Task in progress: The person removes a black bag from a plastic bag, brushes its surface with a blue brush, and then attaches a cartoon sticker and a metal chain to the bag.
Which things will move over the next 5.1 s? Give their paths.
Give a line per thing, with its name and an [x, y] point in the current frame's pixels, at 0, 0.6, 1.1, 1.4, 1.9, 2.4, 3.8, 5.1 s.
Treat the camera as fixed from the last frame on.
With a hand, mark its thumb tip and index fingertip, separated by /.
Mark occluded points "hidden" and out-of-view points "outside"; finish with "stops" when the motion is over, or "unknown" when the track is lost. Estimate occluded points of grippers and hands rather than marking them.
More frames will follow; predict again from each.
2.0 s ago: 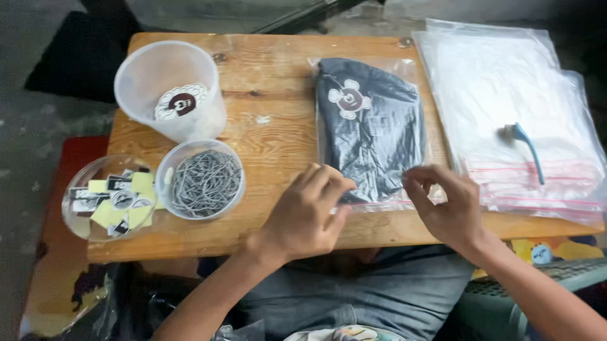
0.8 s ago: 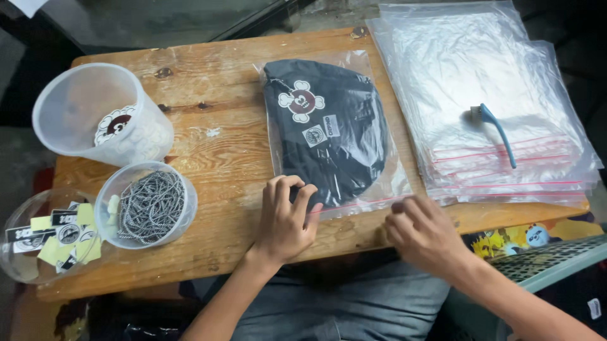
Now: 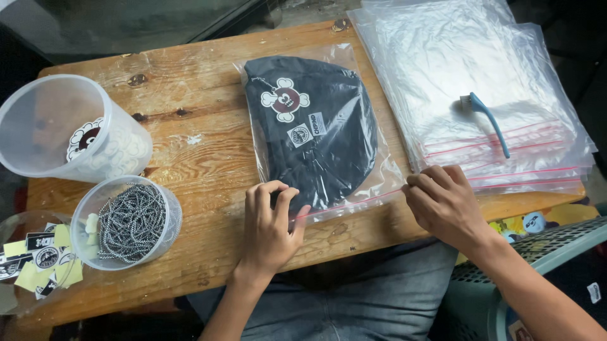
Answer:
clear zip bag containing black fabric item with cartoon tag: [313, 131] [316, 118] [321, 121] stops
left hand: [307, 206]/[297, 194] [310, 194]/[322, 163] [328, 204]/[325, 182] [325, 204]/[324, 184] [325, 205]/[322, 185] [324, 205]/[320, 185] [290, 218]/[316, 181] [296, 220]/[319, 183]
right hand: [406, 189]/[409, 196] [404, 171]/[408, 173] [409, 184]/[414, 183] [409, 182]/[413, 186] [405, 185]/[407, 190] [405, 181]/[406, 185] [396, 186]/[397, 185] [388, 192]/[389, 193]

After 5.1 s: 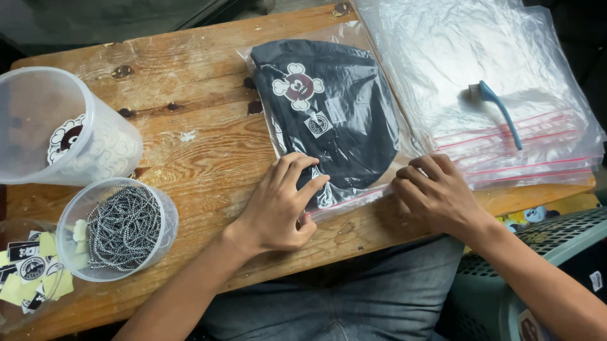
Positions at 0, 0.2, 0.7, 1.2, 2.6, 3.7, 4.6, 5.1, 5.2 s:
right hand: [398, 187]/[398, 187] [398, 182]/[400, 182] [392, 198]/[396, 184] [399, 182]/[399, 182] [395, 184]/[395, 184] [390, 186]/[392, 186] [381, 191]/[384, 188] [387, 196]/[382, 190] [387, 197]/[382, 192]

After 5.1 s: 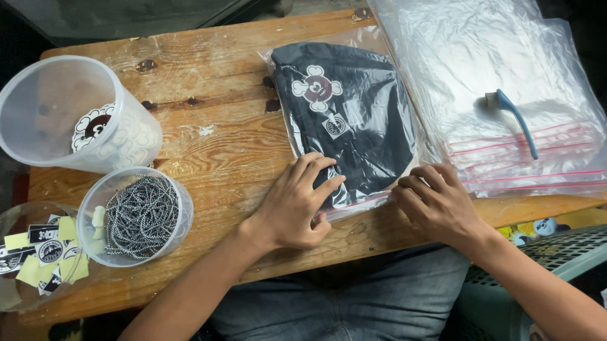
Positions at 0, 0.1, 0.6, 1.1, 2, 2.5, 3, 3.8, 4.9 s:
right hand: [401, 198]/[396, 193] [401, 200]/[396, 194] [399, 193]/[396, 189] [398, 194]/[394, 191] [390, 194]/[389, 190] [385, 199]/[389, 197] [380, 198]/[388, 198] [374, 201]/[379, 200] [365, 206]/[373, 198]

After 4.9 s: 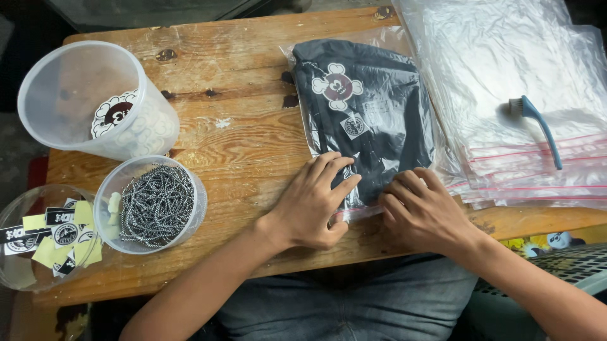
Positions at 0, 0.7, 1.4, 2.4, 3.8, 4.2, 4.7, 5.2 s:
clear zip bag containing black fabric item with cartoon tag: [365, 119] [365, 121] [364, 119] [366, 119] [365, 120] [365, 121] [370, 133] [356, 150]
left hand: [334, 218]/[359, 177] [335, 218]/[360, 178] [335, 220]/[359, 178] [336, 219]/[361, 176] [329, 209]/[362, 179] [326, 205]/[361, 180] [322, 215]/[338, 198] [362, 241]/[348, 221]
right hand: [381, 208]/[389, 200] [374, 205]/[388, 203] [368, 210]/[382, 205] [361, 211]/[372, 209] [354, 216]/[358, 206] [350, 218]/[351, 206] [340, 243]/[343, 238] [366, 84]/[373, 69]

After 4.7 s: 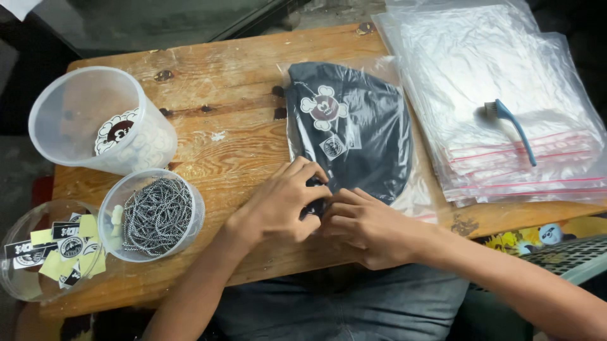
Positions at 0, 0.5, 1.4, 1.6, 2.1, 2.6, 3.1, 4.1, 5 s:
clear zip bag containing black fabric item with cartoon tag: [352, 140] [342, 156] [390, 178] [383, 180] [363, 185] stops
left hand: [311, 219]/[326, 202] [349, 241]/[336, 223] [396, 199]/[401, 171] [387, 211]/[394, 179] [371, 176]/[380, 130] [353, 177]/[357, 139] [365, 147]/[382, 126] [368, 150]/[385, 128] [353, 164]/[359, 155]
right hand: [328, 243]/[331, 238] [349, 95]/[356, 81] [482, 134]/[441, 142] [418, 153]/[409, 136] [353, 218]/[365, 149] [338, 218]/[349, 155] [332, 218]/[349, 158] [368, 200]/[380, 161] [345, 206]/[373, 163]

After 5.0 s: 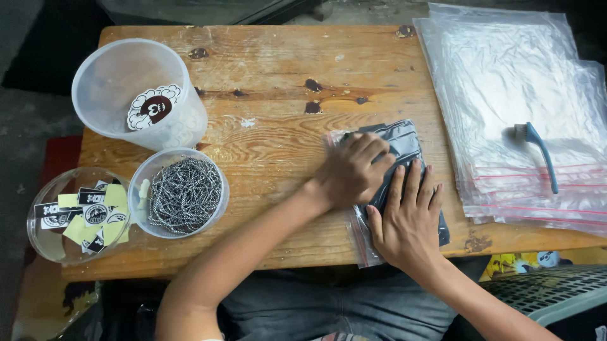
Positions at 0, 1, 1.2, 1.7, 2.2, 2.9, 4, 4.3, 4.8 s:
clear zip bag containing black fabric item with cartoon tag: [391, 191] [385, 183] [385, 183] [387, 186] [389, 187] [393, 194] [389, 227] outside outside
left hand: [382, 168]/[389, 160] [368, 185]/[368, 194] [370, 184]/[369, 193] [366, 184]/[369, 192] [370, 187]/[371, 192] [371, 191]/[374, 192] [282, 232]/[267, 213] outside outside
right hand: [368, 208]/[401, 169] [327, 132]/[333, 135] [324, 130]/[340, 135] [327, 139]/[339, 140] [332, 139]/[333, 144] [334, 143]/[324, 138] [494, 190]/[495, 195] [322, 247]/[316, 242] outside

